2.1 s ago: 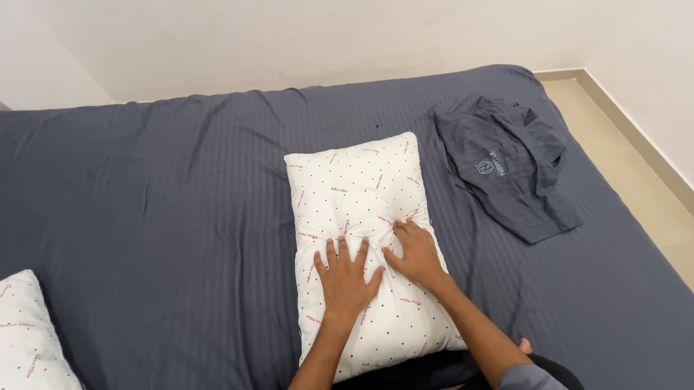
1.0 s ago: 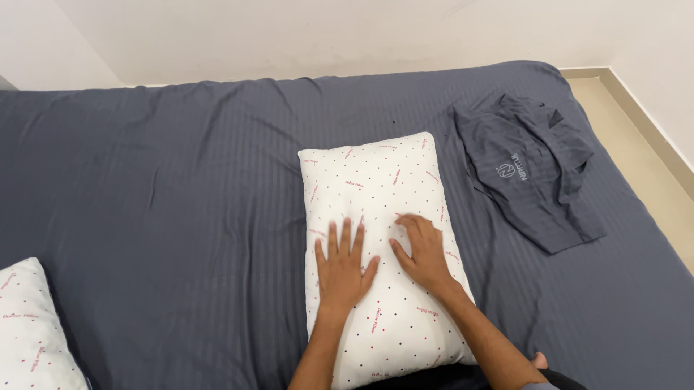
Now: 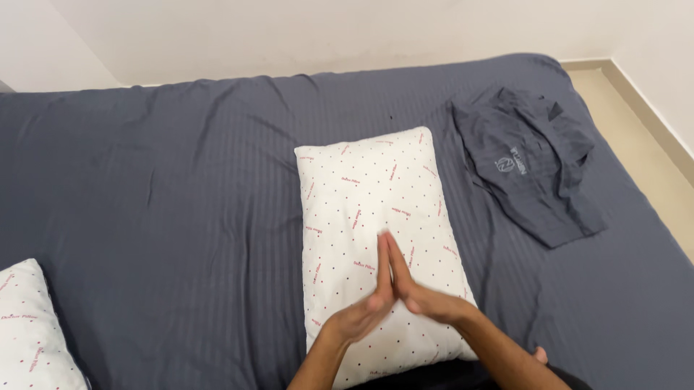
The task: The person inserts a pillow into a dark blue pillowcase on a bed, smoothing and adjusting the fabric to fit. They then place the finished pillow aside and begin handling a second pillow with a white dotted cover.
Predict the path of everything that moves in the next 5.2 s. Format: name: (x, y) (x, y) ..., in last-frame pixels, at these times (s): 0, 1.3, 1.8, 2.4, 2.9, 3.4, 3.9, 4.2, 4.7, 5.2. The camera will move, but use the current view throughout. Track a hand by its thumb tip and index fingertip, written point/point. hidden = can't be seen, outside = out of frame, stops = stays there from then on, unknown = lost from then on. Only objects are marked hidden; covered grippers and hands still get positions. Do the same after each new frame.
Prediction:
white dotted pillow: (380, 251) (380, 251) (380, 251) (380, 251) (380, 251) (380, 251) (372, 241) (364, 246) (370, 244) (370, 244)
left hand: (365, 301)/(383, 251) (366, 247)/(335, 213) (370, 265)/(343, 232) (395, 321)/(369, 285) (382, 278)/(361, 247) (382, 291)/(358, 258) (347, 293)/(303, 292) (310, 296)/(304, 309) (363, 304)/(338, 268) (358, 297)/(311, 267)
right hand: (412, 309)/(388, 242) (366, 210)/(375, 183) (376, 224)/(383, 195) (408, 306)/(415, 270) (396, 265)/(405, 232) (401, 290)/(407, 255) (438, 269)/(459, 262) (428, 292)/(447, 287) (412, 274)/(436, 240) (403, 286)/(410, 250)

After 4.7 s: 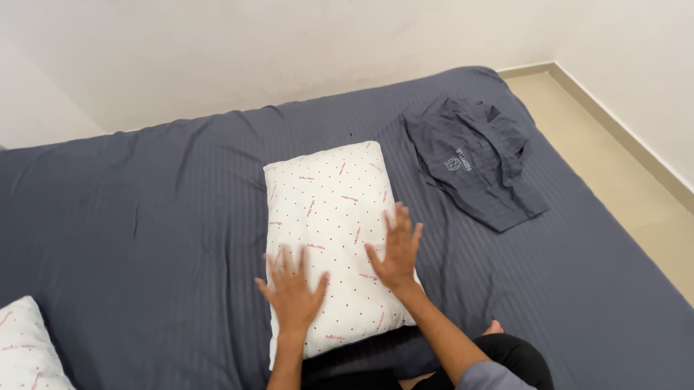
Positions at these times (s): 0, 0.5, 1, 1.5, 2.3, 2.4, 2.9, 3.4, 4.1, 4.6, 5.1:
beige zippered pillowcase: hidden hidden outside outside outside outside outside outside (502, 342) (445, 342) (411, 311)
left hand: (326, 276)/(302, 247) (322, 271)/(282, 252) (325, 281)/(291, 267) (376, 300)/(357, 278) (521, 312)/(520, 300) (560, 330)/(560, 317) (573, 361)/(570, 347) (682, 358)/(677, 309) (390, 247)/(384, 237) (312, 280)/(320, 267) (327, 274)/(327, 258)
right hand: (364, 246)/(381, 215) (359, 258)/(365, 228) (439, 309)/(436, 274) (607, 337)/(610, 325) outside outside outside outside (481, 309)/(486, 292) (514, 289)/(509, 269) (480, 252)/(464, 247)

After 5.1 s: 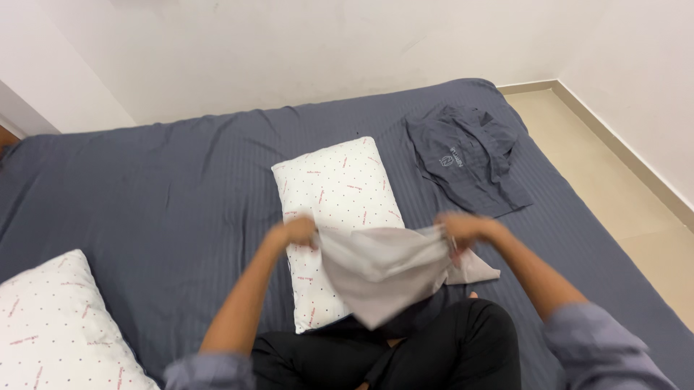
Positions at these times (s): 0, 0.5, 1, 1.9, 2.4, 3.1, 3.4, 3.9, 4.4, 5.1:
white dotted pillow: (338, 217) (338, 217) (338, 217) (338, 217) (357, 298) stops
beige zippered pillowcase: (385, 269) (303, 142) (309, 232) (322, 187) (327, 201) (332, 208) (326, 168) (300, 159) (294, 157) (297, 162)
left hand: (320, 252)/(321, 239) (246, 217)/(227, 180) (249, 329)/(250, 323) (284, 257)/(265, 244) (280, 279)/(274, 260) (252, 217)/(252, 208) (263, 218)/(259, 203) (269, 217)/(266, 214) (279, 219)/(273, 217) (274, 216)/(268, 218)
right hand: (451, 233)/(439, 230) (423, 177)/(418, 165) (411, 295)/(405, 294) (400, 225)/(402, 213) (407, 256)/(403, 251) (419, 188)/(415, 169) (405, 200)/(404, 188) (381, 191)/(383, 189) (336, 222)/(338, 214) (292, 255)/(313, 231)

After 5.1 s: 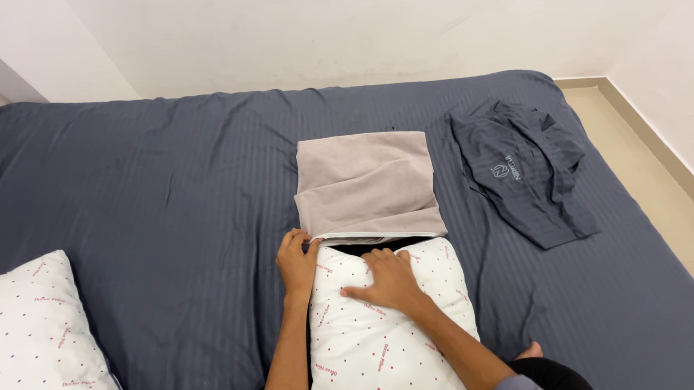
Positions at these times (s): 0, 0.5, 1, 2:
beige zippered pillowcase: (367, 186) (369, 187) (366, 192) (381, 198)
left hand: (318, 239)/(310, 240) (327, 244)/(318, 248) (327, 265)/(322, 262) (450, 275)/(421, 240)
right hand: (343, 295)/(365, 261) (352, 275)/(374, 251) (363, 249)/(366, 229) (453, 249)/(452, 243)

